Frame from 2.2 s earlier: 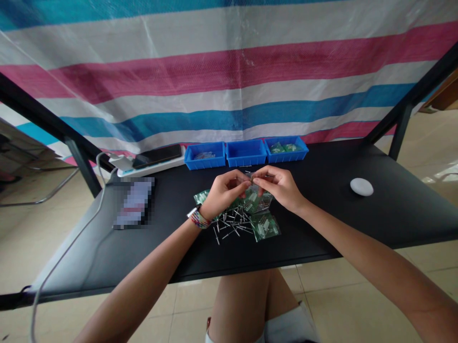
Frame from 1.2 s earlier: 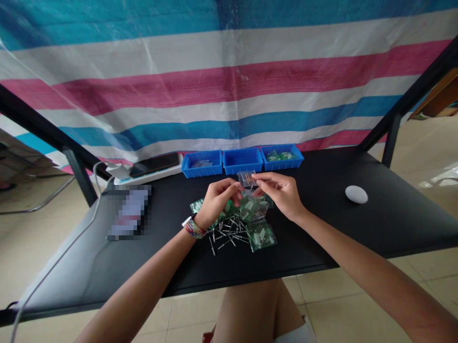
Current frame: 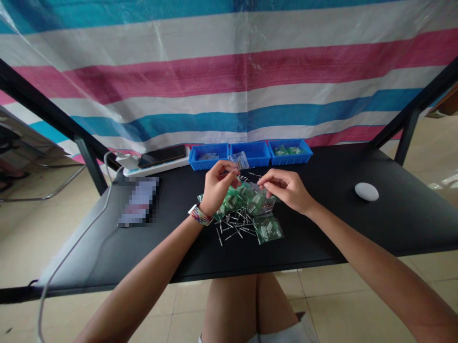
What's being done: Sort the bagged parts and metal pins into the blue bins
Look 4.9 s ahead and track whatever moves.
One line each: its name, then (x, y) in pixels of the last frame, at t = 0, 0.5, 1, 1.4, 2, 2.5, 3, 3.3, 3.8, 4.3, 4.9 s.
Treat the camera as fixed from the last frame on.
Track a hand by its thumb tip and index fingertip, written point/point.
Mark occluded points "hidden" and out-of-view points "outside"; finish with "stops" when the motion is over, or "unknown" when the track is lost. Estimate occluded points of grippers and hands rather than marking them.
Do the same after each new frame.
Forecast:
small clear parts bag: (240, 161) (209, 154) (208, 158) hidden hidden hidden hidden hidden hidden hidden hidden
small clear parts bag: hidden hidden hidden (259, 185) (254, 178) (252, 179) (253, 179) (254, 181) (253, 180) stops
left hand: (240, 169)/(235, 168) (213, 156)/(203, 154) (210, 160)/(205, 157) (221, 164)/(219, 161) (253, 181)/(246, 187) (252, 182)/(245, 185) (254, 181)/(247, 183) (256, 185)/(246, 187) (255, 182)/(247, 183) (254, 180)/(246, 182) (250, 173)/(248, 189)
right hand: (262, 186)/(257, 188) (268, 220)/(267, 217) (270, 213)/(271, 217) (260, 184)/(265, 185) (261, 179)/(263, 180) (258, 180)/(260, 183) (257, 180)/(260, 182) (257, 182)/(258, 184) (257, 182)/(256, 184) (257, 182)/(258, 181) (260, 178)/(256, 175)

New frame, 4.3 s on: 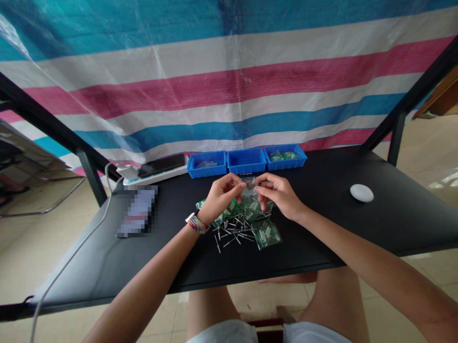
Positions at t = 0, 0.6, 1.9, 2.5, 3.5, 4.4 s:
small clear parts bag: (249, 186) (249, 183) (208, 166) hidden hidden hidden
small clear parts bag: hidden hidden hidden (258, 199) (252, 188) (252, 187)
left hand: (250, 186)/(243, 189) (245, 180)/(245, 195) (201, 162)/(206, 161) (221, 170)/(222, 172) (246, 188)/(237, 183) (244, 183)/(237, 181)
right hand: (253, 188)/(254, 187) (255, 184)/(252, 181) (264, 198)/(252, 197) (259, 200)/(254, 199) (255, 189)/(254, 184) (257, 185)/(256, 184)

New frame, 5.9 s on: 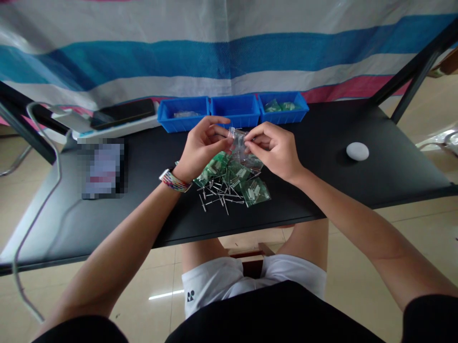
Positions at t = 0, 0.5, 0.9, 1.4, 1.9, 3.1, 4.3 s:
small clear parts bag: (238, 143) (189, 109) (180, 111) hidden hidden hidden hidden
small clear parts bag: hidden hidden hidden (243, 151) (239, 144) (236, 138) (172, 109)
left hand: (233, 140)/(231, 127) (186, 109)/(182, 111) (188, 117)/(186, 118) (201, 127)/(204, 126) (235, 147)/(234, 144) (232, 137)/(230, 147) (202, 123)/(206, 123)
right hand: (244, 143)/(246, 143) (247, 149)/(239, 152) (249, 151)/(240, 145) (243, 156)/(236, 151) (241, 141)/(242, 146) (248, 142)/(236, 133) (253, 155)/(244, 150)

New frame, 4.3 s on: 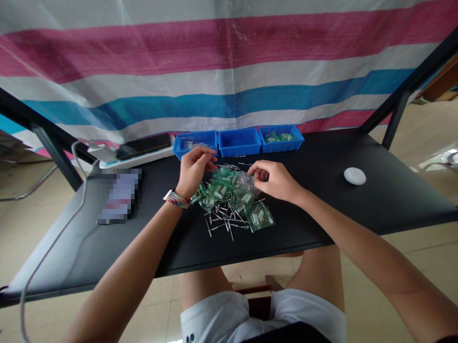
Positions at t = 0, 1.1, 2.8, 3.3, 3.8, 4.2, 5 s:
green bag of white parts: (260, 217) (260, 217) (260, 217) (260, 217) (260, 217) (260, 217) (253, 175)
left hand: (213, 155)/(216, 154) (244, 173)/(240, 178) (203, 149)/(205, 148) (202, 149)/(204, 149) (201, 150)/(203, 150) (207, 153)/(210, 154) (219, 156)/(223, 161)
right hand: (257, 181)/(249, 177) (248, 171)/(249, 171) unknown

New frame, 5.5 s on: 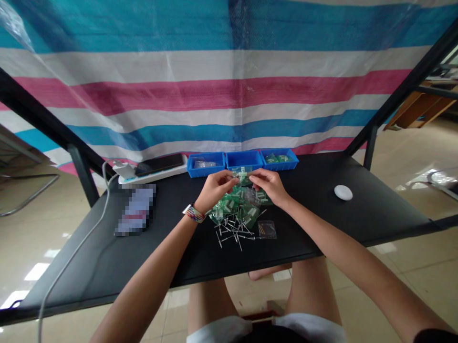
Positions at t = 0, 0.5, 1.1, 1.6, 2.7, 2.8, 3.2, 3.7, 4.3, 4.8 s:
green bag of white parts: (243, 177) (247, 181) (244, 176) (243, 178) (244, 177) (244, 177) (243, 174) (255, 163) (278, 158) hidden
left hand: (242, 180)/(235, 183) (245, 185)/(240, 188) (240, 179)/(238, 167) (243, 183)/(238, 174) (238, 176)/(237, 174) (238, 177)/(237, 173) (242, 182)/(235, 172) (237, 180)/(236, 175) (232, 181)/(233, 180) (231, 179)/(232, 179)
right hand: (249, 177)/(247, 177) (253, 178)/(249, 178) (254, 179)/(247, 179) (250, 178)/(250, 173) (254, 177)/(247, 174) (254, 177)/(247, 175) (249, 181)/(250, 169) (262, 163)/(262, 161) (282, 160)/(276, 153) (265, 191)/(264, 189)

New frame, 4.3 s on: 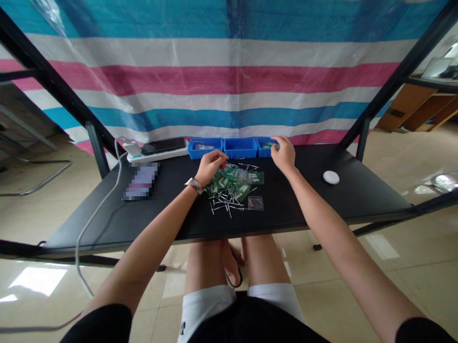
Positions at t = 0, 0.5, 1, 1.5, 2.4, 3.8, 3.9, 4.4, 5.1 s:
green bag of white parts: (256, 178) (256, 177) (259, 159) (235, 148) (234, 152) (233, 151) (233, 152) (236, 155) (268, 143)
right hand: (275, 146)/(270, 140) (257, 174)/(256, 171) (263, 160)/(264, 160) (241, 151)/(246, 151) (240, 151)/(240, 152) (239, 153)/(240, 145) (240, 153)/(240, 152) (248, 152)/(242, 153) (270, 147)/(266, 145)

